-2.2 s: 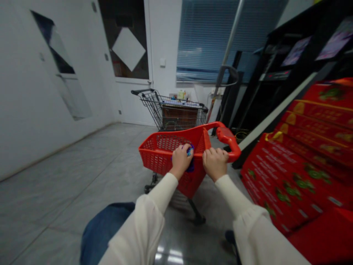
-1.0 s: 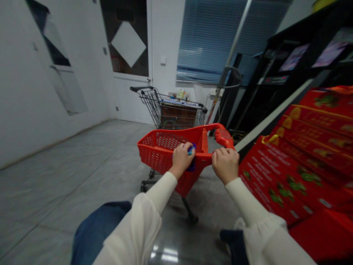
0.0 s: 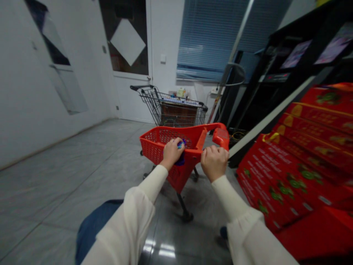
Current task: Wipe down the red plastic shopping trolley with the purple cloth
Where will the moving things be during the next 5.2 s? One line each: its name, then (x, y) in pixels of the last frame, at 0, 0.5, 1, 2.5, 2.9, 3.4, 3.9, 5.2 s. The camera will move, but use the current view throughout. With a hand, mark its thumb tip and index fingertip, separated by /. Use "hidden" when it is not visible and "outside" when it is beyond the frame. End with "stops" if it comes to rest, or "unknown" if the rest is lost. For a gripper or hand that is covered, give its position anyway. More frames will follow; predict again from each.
red plastic shopping trolley: (184, 153) (183, 152) (185, 153) (190, 151) (191, 152) (192, 151) (189, 149) (194, 149)
purple cloth: (180, 152) (176, 152) (189, 153) (186, 149) (183, 152) (178, 153) (162, 142) (176, 141)
left hand: (183, 145)/(183, 144) (179, 144)/(179, 143) (191, 147)/(191, 144) (189, 143)/(190, 140) (187, 144)/(188, 141) (183, 143)/(184, 140) (178, 138)/(176, 134) (191, 141)/(189, 137)
right hand: (204, 150)/(205, 154) (216, 149)/(211, 149) (219, 150)/(212, 149) (205, 148)/(200, 147) (201, 148)/(197, 145) (194, 148)/(192, 143) (205, 139)/(203, 135) (201, 139)/(198, 135)

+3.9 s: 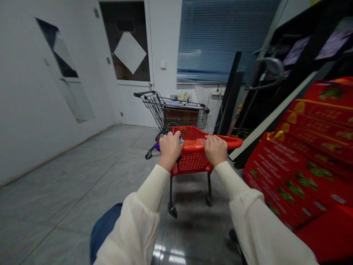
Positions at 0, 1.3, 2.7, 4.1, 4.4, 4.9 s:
purple cloth: (167, 145) (180, 143) (167, 141) (182, 140) (173, 141) (179, 143)
left hand: (181, 140)/(179, 137) (194, 143)/(192, 139) (180, 138)/(178, 134) (194, 139)/(193, 135) (180, 135)/(179, 131) (185, 138)/(185, 134)
right hand: (207, 140)/(206, 136) (203, 141)/(201, 136) (217, 145)/(214, 142) (203, 145)/(202, 146) (209, 147)/(204, 145) (203, 149)/(199, 146)

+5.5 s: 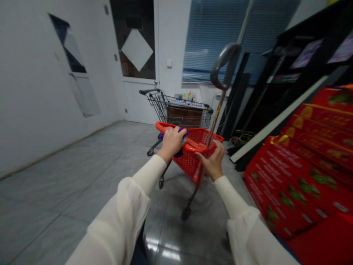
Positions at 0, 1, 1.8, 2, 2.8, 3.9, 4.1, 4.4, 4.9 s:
red plastic shopping trolley: (192, 151) (195, 152) (197, 154) (199, 155) (200, 155) (198, 154) stops
purple cloth: (176, 141) (175, 146) (166, 141) (172, 151) (173, 140) (170, 144) (180, 149) (168, 140) (167, 139)
left hand: (185, 140)/(186, 135) (180, 141)/(181, 137) (171, 146)/(171, 142) (174, 156)/(177, 154) (177, 148)/(180, 142) (184, 147)/(185, 145) (193, 152)/(193, 151) (177, 145)/(178, 141) (177, 144)/(179, 141)
right hand: (197, 152)/(212, 140) (188, 150)/(193, 142) (183, 151)/(185, 148) (186, 150)/(184, 147) (193, 157)/(192, 153) (202, 156)/(202, 161) stops

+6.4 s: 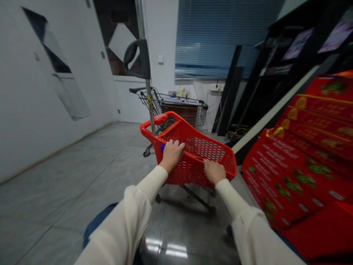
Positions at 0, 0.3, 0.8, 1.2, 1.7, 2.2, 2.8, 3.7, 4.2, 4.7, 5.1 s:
red plastic shopping trolley: (189, 152) (188, 152) (186, 151) (185, 151) (183, 150) (182, 150) (184, 153) (186, 149) stops
purple cloth: (168, 148) (173, 151) (168, 150) (166, 148) (166, 150) (171, 154) (177, 163) (181, 163) (172, 157) (174, 159) (169, 167)
left hand: (182, 151)/(183, 147) (186, 154)/(187, 150) (182, 152)/(182, 147) (181, 151)/(182, 146) (182, 152)/(181, 149) (184, 154)/(183, 150) (184, 159)/(185, 154) (191, 168)/(193, 162) (183, 159)/(185, 154) (184, 157)/(185, 153) (183, 166)/(184, 163)
right hand: (203, 160)/(205, 164) (201, 161)/(202, 164) (202, 164)/(202, 165) (203, 166)/(203, 165) (202, 169)/(200, 168) (202, 170)/(200, 172) (200, 175)/(199, 178) (203, 173)/(200, 174) (198, 174)/(197, 172) (199, 172)/(199, 170) (190, 172)/(193, 172)

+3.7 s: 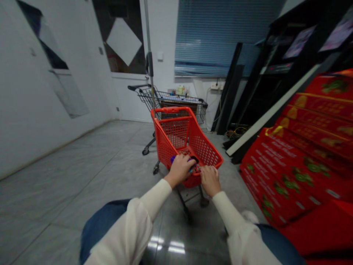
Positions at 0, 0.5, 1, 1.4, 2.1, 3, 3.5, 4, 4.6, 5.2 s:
red plastic shopping trolley: (185, 147) (186, 149) (186, 148) (186, 147) (185, 145) (190, 145) (192, 145) (191, 146) (190, 145) (193, 148)
purple cloth: (180, 161) (171, 155) (173, 158) (168, 165) (156, 162) (171, 163) (173, 164) (171, 163) (172, 163) (158, 162)
left hand: (190, 166)/(192, 161) (183, 158)/(184, 153) (183, 155)/(184, 151) (182, 165)/(183, 161) (169, 161)/(170, 157) (180, 163)/(181, 159) (182, 163)/(183, 160) (180, 162)/(179, 159) (182, 164)/(182, 161) (170, 158)/(170, 155)
right hand: (202, 171)/(199, 172) (197, 172)/(196, 171) (198, 171)/(198, 169) (189, 171)/(192, 171) (184, 169)/(188, 171) (188, 167)/(189, 171) (191, 167)/(191, 172) (190, 167)/(190, 171) (192, 167)/(192, 172) (193, 163)/(190, 161)

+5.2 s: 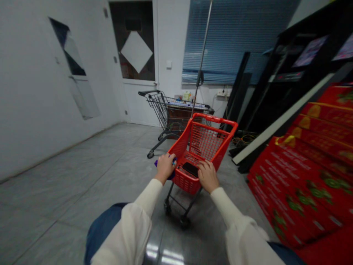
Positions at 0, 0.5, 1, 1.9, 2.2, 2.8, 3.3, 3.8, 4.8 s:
red plastic shopping trolley: (200, 153) (199, 154) (201, 154) (203, 155) (205, 155) (208, 157) (210, 158) (211, 158) (214, 160)
purple cloth: (164, 166) (171, 170) (172, 169) (171, 176) (165, 171) (163, 174) (164, 172) (169, 170) (176, 166)
left hand: (176, 162)/(176, 159) (179, 165)/(179, 161) (179, 165)/(179, 162) (177, 169)/(178, 166) (171, 165)/(173, 161) (168, 163)/(168, 161) (171, 163)/(170, 160) (177, 163)/(176, 160) (185, 163)/(184, 160)
right hand: (199, 169)/(196, 167) (197, 170)/(192, 169) (197, 171)/(193, 172) (196, 164)/(198, 164) stops

